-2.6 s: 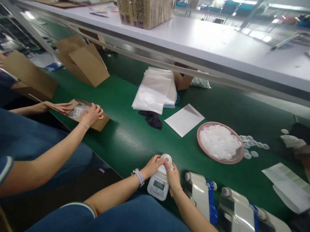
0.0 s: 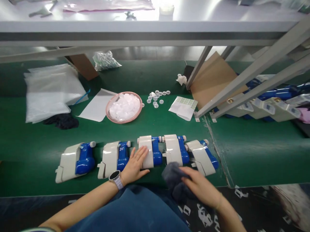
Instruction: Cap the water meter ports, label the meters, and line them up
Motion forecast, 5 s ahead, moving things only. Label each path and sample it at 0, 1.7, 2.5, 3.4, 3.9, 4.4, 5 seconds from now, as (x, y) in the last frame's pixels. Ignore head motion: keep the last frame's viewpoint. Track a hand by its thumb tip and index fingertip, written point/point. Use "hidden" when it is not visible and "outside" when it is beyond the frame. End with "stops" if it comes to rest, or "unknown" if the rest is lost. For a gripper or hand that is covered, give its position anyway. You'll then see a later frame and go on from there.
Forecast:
sheet of green labels: (183, 108) (184, 103) (37, 164) (32, 171) (12, 154) (44, 138) (47, 139)
dark grey cloth: (176, 180) (214, 171) (186, 125) stops
small green label: hidden hidden hidden hidden (63, 157) (54, 144) (58, 149)
left hand: (149, 169)/(151, 150) (182, 103)/(181, 102) outside/(17, 168) (2, 168)/(27, 162) outside outside/(14, 139) (14, 144)/(29, 139)
right hand: (181, 175)/(172, 167) (214, 167)/(218, 160) (35, 159)/(21, 152) (19, 167)/(9, 166) (57, 154)/(72, 148) (52, 143)/(59, 143) (64, 175)/(71, 175)

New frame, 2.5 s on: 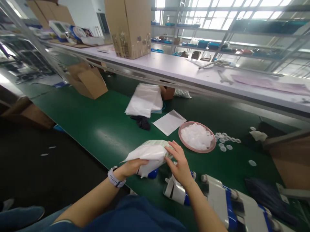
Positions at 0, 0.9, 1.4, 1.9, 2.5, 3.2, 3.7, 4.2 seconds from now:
sheet of green labels: (148, 155) (131, 154) (119, 131) (132, 129) (133, 130) (135, 125) stops
small green label: hidden hidden (157, 158) (150, 142) (149, 147) (148, 153) stops
left hand: (149, 161)/(154, 156) (129, 144)/(137, 148) (110, 124)/(116, 123) (120, 124)/(126, 123) (125, 127)/(130, 127) (123, 121)/(129, 120) stops
right hand: (167, 158)/(165, 149) (140, 151)/(137, 147) (158, 154)/(163, 154) (151, 141)/(152, 143) (155, 174)/(156, 177) (149, 151)/(155, 152) (150, 152)/(154, 152) (150, 152)/(153, 152)

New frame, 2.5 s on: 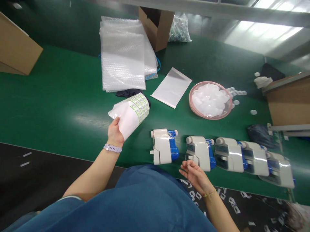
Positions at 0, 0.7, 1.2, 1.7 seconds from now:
sheet of green labels: (131, 115) (132, 109) (128, 108) (129, 108)
left hand: (120, 117)/(127, 113) (114, 112)/(124, 106) stops
right hand: (188, 166)/(188, 166) (168, 140)/(175, 138) (167, 138)/(172, 137) (168, 138)/(171, 137)

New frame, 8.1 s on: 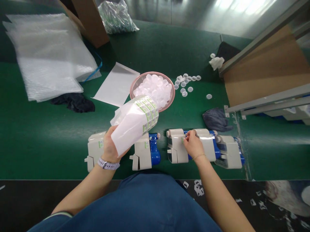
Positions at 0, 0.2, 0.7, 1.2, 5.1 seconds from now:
sheet of green labels: (135, 122) (139, 125) (155, 139) (172, 136) (218, 134)
left hand: (121, 125)/(127, 119) (122, 128)/(128, 123) (146, 146)/(154, 140) (171, 144)/(179, 134) unknown
right hand: (186, 139)/(185, 136) (186, 139)/(191, 131) (175, 155)/(174, 150) (248, 162)/(248, 161) (251, 157)/(257, 156)

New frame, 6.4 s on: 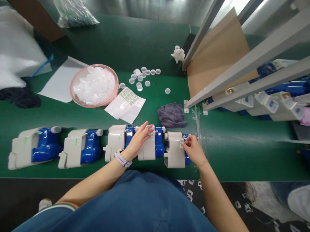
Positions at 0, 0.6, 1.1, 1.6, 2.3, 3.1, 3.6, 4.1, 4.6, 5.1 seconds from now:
white and blue water meter: (118, 142) (118, 142) (118, 142) (118, 142) (118, 142) (118, 142) (118, 142) (120, 142) (121, 143) (123, 150)
white and blue water meter: (151, 143) (151, 143) (151, 143) (151, 143) (157, 142) (170, 150) (158, 145) stops
white and blue water meter: (176, 150) (176, 150) (177, 150) (177, 149) (179, 150) (190, 153) (179, 146) stops
left hand: (147, 127)/(148, 121) (150, 129)/(151, 123) (160, 139)/(159, 126) (150, 156)/(146, 139) (157, 149)/(150, 134) (172, 154)/(168, 140) (142, 153)/(140, 139) (104, 144)/(113, 141) (112, 149)/(115, 138) (57, 150)/(66, 147)
right hand: (182, 143)/(186, 141) (184, 143)/(184, 140) (184, 142)/(189, 138) (165, 153)/(182, 139) (178, 145)/(193, 134) (198, 147)/(190, 143) (185, 139)/(185, 131) (106, 153)/(127, 136) (115, 143)/(126, 134) (119, 149)/(123, 138)

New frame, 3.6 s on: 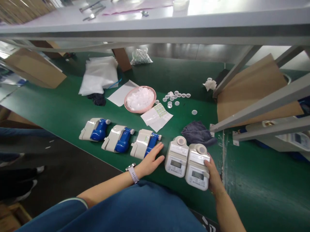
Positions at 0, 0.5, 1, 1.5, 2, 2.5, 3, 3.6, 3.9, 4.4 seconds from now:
white and blue water meter: (94, 130) (94, 130) (94, 130) (94, 130) (94, 130) (94, 130) (96, 130) (108, 134) (118, 136) (117, 135)
white and blue water meter: (118, 139) (118, 139) (118, 139) (118, 139) (125, 139) (128, 143) stops
white and blue water meter: (145, 144) (145, 143) (146, 144) (146, 151) (144, 149) (143, 145) (147, 144) (147, 144) (146, 145) (144, 149)
left hand: (162, 156)/(162, 144) (134, 141)/(140, 141) (140, 146)/(143, 139) (105, 135)/(109, 135) (118, 134)/(124, 131) (118, 141)/(123, 130) (88, 122)/(94, 123) (103, 128)/(113, 125) (112, 130)/(121, 125) (115, 130)/(120, 129)
right hand: (205, 159)/(207, 153) (135, 147)/(153, 139) (143, 142)/(152, 138) (144, 147)/(148, 141) (140, 144)/(145, 139) (129, 147)/(136, 137) (128, 149)/(132, 140) (129, 149)/(132, 140) (126, 148)/(130, 139) (201, 162)/(200, 162)

